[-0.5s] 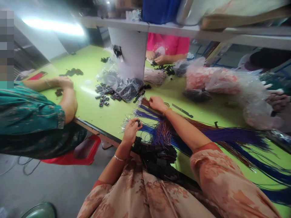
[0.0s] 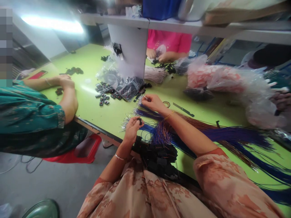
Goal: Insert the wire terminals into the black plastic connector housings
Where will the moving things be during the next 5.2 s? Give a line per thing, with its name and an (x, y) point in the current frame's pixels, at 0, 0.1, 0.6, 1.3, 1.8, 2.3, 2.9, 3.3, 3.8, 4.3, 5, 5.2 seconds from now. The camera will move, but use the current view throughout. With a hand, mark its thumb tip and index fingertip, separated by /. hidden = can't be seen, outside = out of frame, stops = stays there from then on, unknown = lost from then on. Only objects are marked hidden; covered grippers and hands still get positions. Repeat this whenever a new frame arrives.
brown wire with metal terminal: (144, 99) (143, 103) (146, 118) (145, 122) hidden hidden hidden hidden hidden hidden hidden hidden
left hand: (141, 120)/(139, 118) (141, 120)/(140, 118) (141, 121)/(140, 118) (142, 121)/(140, 119) (166, 147)/(170, 141) (184, 171)/(178, 151) (154, 137)/(159, 130) (141, 128)/(142, 124) (141, 128)/(142, 124) (142, 128)/(142, 122) (138, 129)/(138, 123) (137, 129)/(137, 123)
right hand: (143, 102)/(143, 104) (144, 107)/(143, 108) (145, 120)/(146, 121) (144, 123)/(145, 125) (156, 103)/(158, 103) (150, 98)/(151, 97) (149, 110)/(148, 107) (147, 119)/(149, 110) (145, 118)/(148, 111) (139, 115)/(140, 106) (144, 119)/(143, 119) (148, 123)/(148, 124)

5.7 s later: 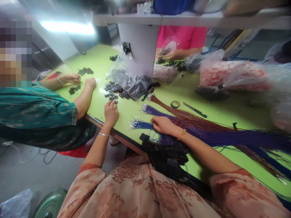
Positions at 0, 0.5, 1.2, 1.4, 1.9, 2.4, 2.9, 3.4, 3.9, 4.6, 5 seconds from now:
black plastic connector housing: hidden hidden hidden hidden hidden hidden (113, 99) (119, 108) (141, 121) stops
blue wire with metal terminal: hidden hidden hidden hidden hidden hidden hidden hidden (158, 113) (147, 120) (147, 121)
left hand: (116, 105)/(115, 101) (117, 103)/(112, 97) (116, 97)/(118, 97) (130, 102)/(130, 100) (154, 115)/(154, 111) (137, 107)/(137, 107) (120, 108)/(117, 102) (122, 110)/(121, 106) (141, 122)/(144, 120) (141, 119)/(141, 114) (142, 120)/(142, 115)
right hand: (155, 125)/(154, 124) (154, 125)/(153, 126) (154, 125)/(154, 125) (150, 125)/(151, 122) (127, 139)/(123, 136) (142, 123)/(137, 120) (157, 122)/(157, 123) (155, 121)/(155, 121) (158, 114)/(158, 116) (148, 120)/(151, 123) (148, 121)/(152, 125)

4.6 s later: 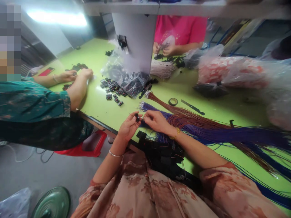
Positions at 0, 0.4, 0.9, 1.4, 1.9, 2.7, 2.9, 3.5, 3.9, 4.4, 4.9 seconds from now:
purple wire with metal terminal: hidden hidden hidden hidden hidden hidden hidden (146, 103) (144, 111) (145, 118) (145, 120)
right hand: (145, 118)/(148, 122) (144, 119)/(149, 123) (144, 120)/(147, 124) (146, 120)/(147, 122) (144, 120)/(147, 123) (144, 119)/(145, 122) (144, 122)/(144, 123) (146, 104)/(146, 103) (144, 114)/(145, 115) (146, 119)/(148, 121) (146, 121)/(149, 123)

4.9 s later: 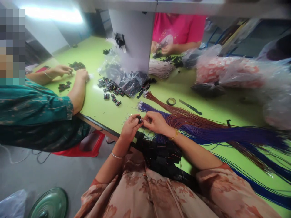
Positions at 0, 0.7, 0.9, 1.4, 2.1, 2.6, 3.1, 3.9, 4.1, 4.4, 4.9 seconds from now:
black plastic connector housing: (139, 119) (139, 117) (138, 117) (139, 117) (140, 116) (141, 116) (141, 117) (143, 119) (151, 124) hidden hidden
brown wire with metal terminal: hidden hidden (156, 98) (158, 99) (142, 93) (146, 113) (145, 116) (146, 119) hidden hidden hidden
left hand: (139, 120)/(139, 116) (141, 118)/(138, 116) (139, 117)/(137, 115) (140, 118)/(138, 116) (141, 117)/(140, 114) (141, 116)/(140, 113) (141, 117)/(140, 114) (144, 118)/(141, 116) (153, 127)/(155, 122) (195, 173)/(194, 160) (119, 105)/(121, 104)
right hand: (144, 122)/(147, 123) (145, 113)/(145, 115) (156, 100)/(157, 99) (159, 98)/(160, 100) (143, 94)/(143, 96) (146, 114)/(150, 117) (145, 115)/(150, 119) (146, 119)/(147, 121) (149, 112)/(149, 116) (145, 117)/(145, 117) (145, 119)/(145, 118)

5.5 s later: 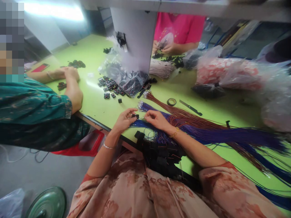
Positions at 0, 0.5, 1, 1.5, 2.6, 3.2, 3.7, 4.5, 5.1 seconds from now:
black plastic connector housing: (136, 116) (140, 117) (143, 121) (142, 121) (141, 118) (143, 119) (143, 119) (141, 117) (141, 117)
purple wire with metal terminal: hidden hidden hidden hidden (143, 108) (147, 119) (145, 120) hidden hidden
left hand: (138, 119)/(137, 112) (140, 116)/(139, 112) (143, 118)/(141, 116) (143, 119)/(140, 118) (142, 117)/(140, 115) (142, 118)/(141, 114) (144, 118)/(141, 115) (142, 116)/(139, 114) (142, 116)/(140, 114)
right hand: (145, 119)/(146, 120) (147, 120)/(148, 121) (146, 122)/(146, 123) (145, 122)/(145, 124) (144, 109)/(144, 112) (147, 119)/(152, 124) (146, 120)/(149, 124) (152, 104)/(152, 106) (155, 98)/(155, 99)

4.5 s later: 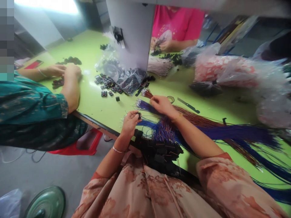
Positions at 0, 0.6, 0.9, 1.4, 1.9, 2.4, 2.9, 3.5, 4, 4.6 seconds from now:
black plastic connector housing: (117, 99) (117, 99) (117, 99) (117, 99) (117, 99) (117, 99) (122, 104) (127, 109) (137, 114) (139, 118)
brown wire with metal terminal: (151, 100) (153, 96) (144, 98) (145, 112) (144, 116) hidden hidden hidden hidden hidden
left hand: (140, 114)/(137, 112) (141, 115)/(138, 113) (140, 115)/(138, 113) (141, 114)/(139, 112) (143, 116)/(140, 114) (169, 137)/(174, 134) (131, 105)/(132, 101) (129, 110)/(128, 104) (138, 115)/(136, 111) (141, 119)/(138, 114)
right hand: (150, 103)/(150, 105) (154, 96)/(153, 97) (144, 100)/(144, 102) (147, 115)/(149, 117) (145, 117)/(145, 118) (148, 111)/(147, 114) (143, 114)/(142, 115) (143, 116)/(143, 117) (143, 117)/(145, 120) (143, 119)/(145, 122)

